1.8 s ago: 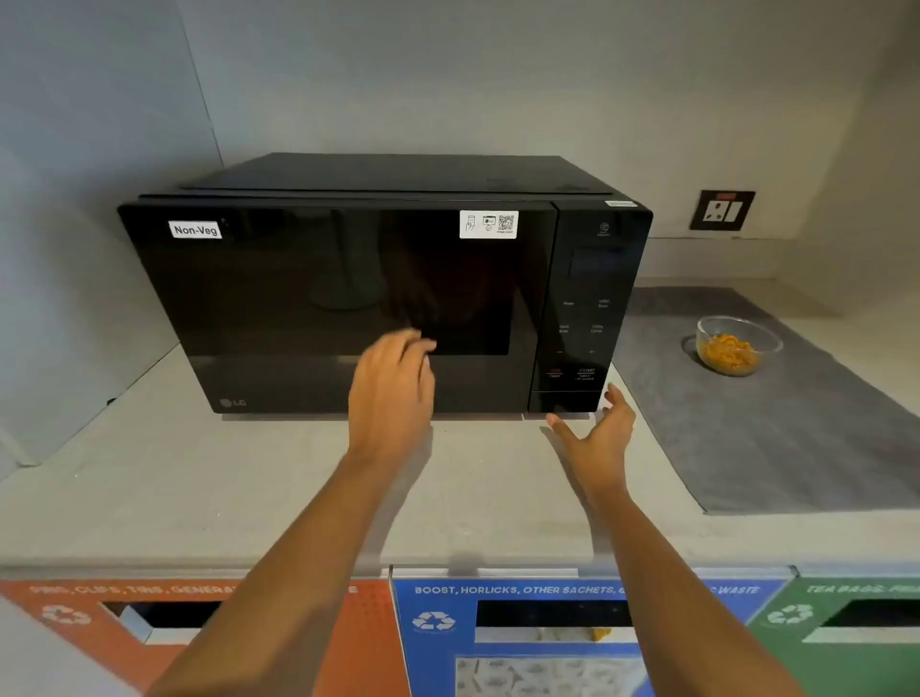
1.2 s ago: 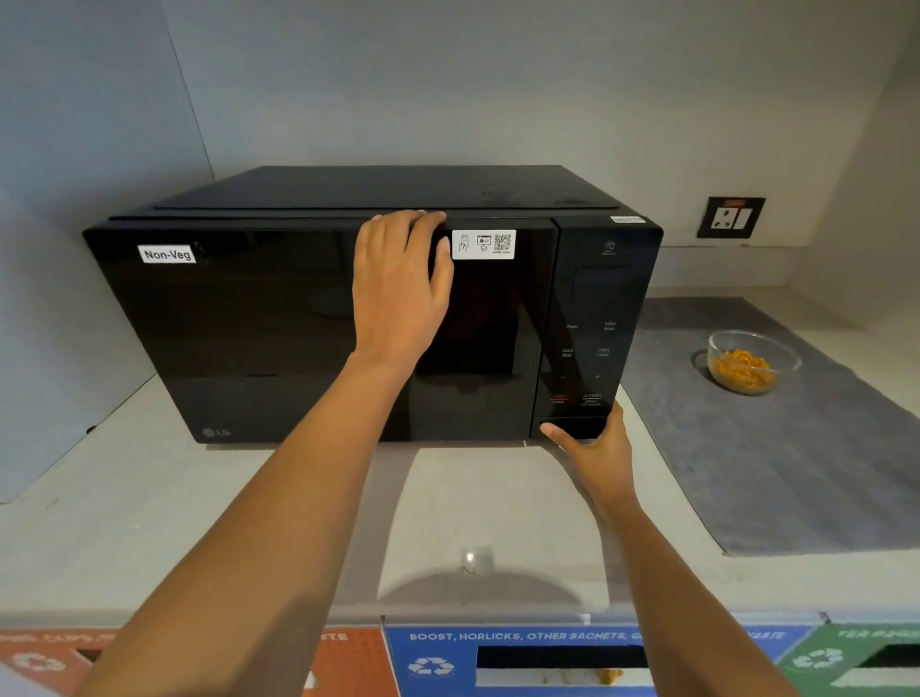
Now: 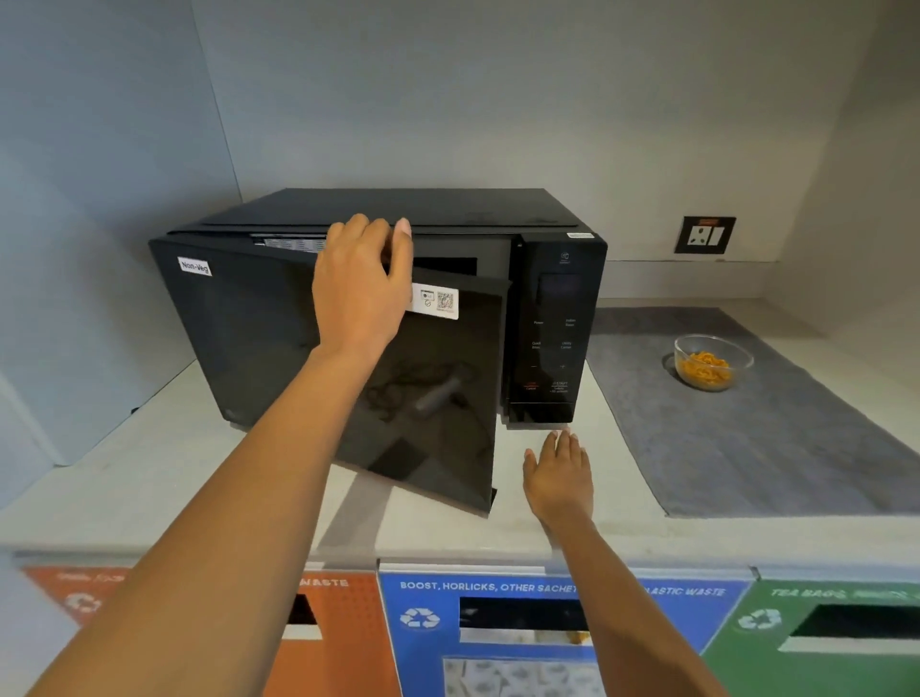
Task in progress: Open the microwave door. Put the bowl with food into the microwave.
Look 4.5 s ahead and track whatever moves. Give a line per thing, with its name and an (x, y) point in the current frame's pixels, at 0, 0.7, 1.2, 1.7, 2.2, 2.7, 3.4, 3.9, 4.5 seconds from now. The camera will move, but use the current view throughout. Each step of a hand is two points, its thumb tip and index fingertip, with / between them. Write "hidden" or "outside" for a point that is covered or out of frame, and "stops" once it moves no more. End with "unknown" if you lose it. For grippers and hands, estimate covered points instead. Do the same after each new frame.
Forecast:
black microwave door: (342, 366) (188, 498) (80, 499) (63, 490) (71, 475) (91, 436) stops
left hand: (399, 218)/(392, 261) (213, 298)/(170, 245) (104, 303)/(117, 244) (79, 289)/(107, 235) (87, 293)/(102, 252) (272, 341)/(279, 319) (659, 348)/(671, 347) (682, 349)/(672, 351) (686, 349)/(705, 353)
right hand: (525, 450)/(554, 426) (528, 450)/(556, 428) (527, 451)/(554, 428) (528, 452)/(553, 428) (527, 451)/(554, 428) (566, 431)/(574, 415) (725, 368)/(754, 341) (708, 387)/(747, 348) (702, 385)/(728, 346)

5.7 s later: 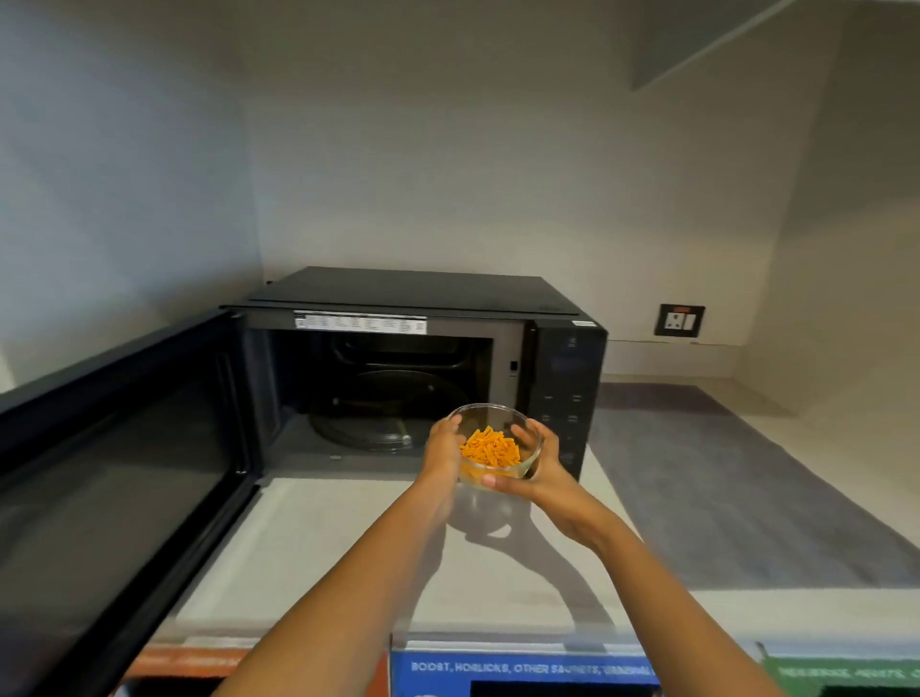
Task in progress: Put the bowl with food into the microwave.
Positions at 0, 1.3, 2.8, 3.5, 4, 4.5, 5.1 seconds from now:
glass bowl of orange food: (492, 446) (391, 372) (395, 385) stops
left hand: (459, 419)/(460, 418) (365, 357)/(375, 364) (370, 378)/(376, 382) (367, 372)/(371, 378) (361, 373)/(368, 377) (362, 395)/(366, 401) (326, 389)/(340, 383)
right hand: (481, 485)/(520, 416) (390, 382)/(396, 358) (388, 397)/(403, 372) (391, 401)/(404, 374) (399, 406)/(415, 375) (400, 405)/(414, 384) (428, 441)/(437, 424)

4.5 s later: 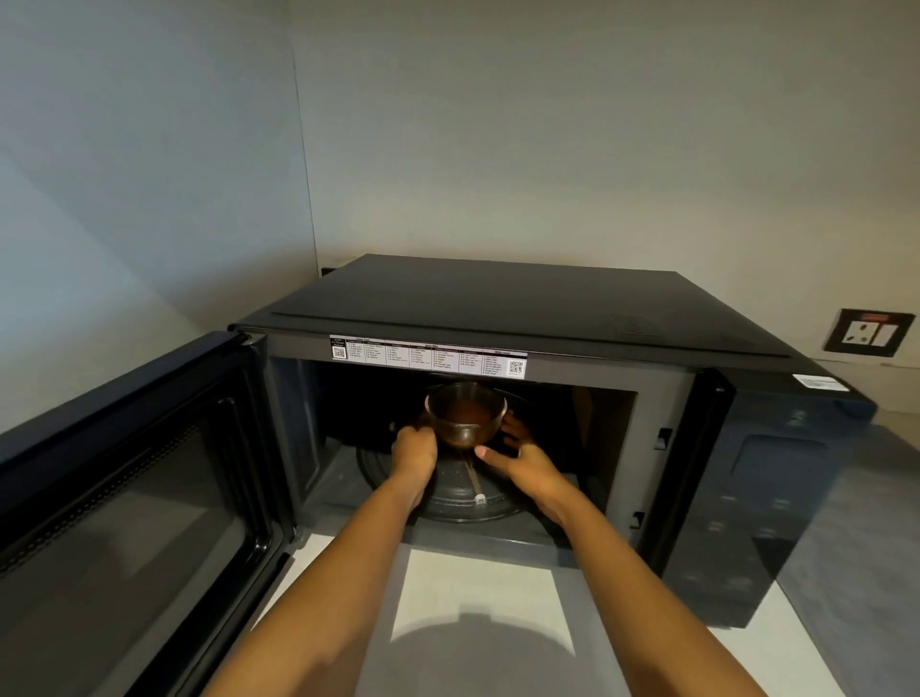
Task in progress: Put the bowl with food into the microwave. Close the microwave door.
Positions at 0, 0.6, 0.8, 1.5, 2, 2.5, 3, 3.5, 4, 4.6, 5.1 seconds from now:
black microwave door: (122, 546) (122, 546) (122, 546) (112, 539) (123, 554) (194, 590) (373, 529) (426, 474) (427, 437) stops
left hand: (426, 433)/(431, 436) (377, 445)/(397, 430) (341, 460)/(366, 439) (153, 411)/(131, 370) (170, 461)/(125, 378) (183, 453)/(184, 407) (395, 470)/(436, 474) (561, 484)/(552, 414) (573, 412)/(555, 354) (571, 405)/(552, 351) (571, 395)/(553, 342)
right hand: (476, 453)/(494, 419) (518, 530)/(530, 499) (541, 589)/(555, 547) (599, 696)/(626, 637) outside/(625, 640) outside/(624, 639) (616, 684)/(631, 629) (655, 666)/(671, 621) (648, 667)/(674, 621) (634, 665)/(661, 612) (634, 666)/(659, 612)

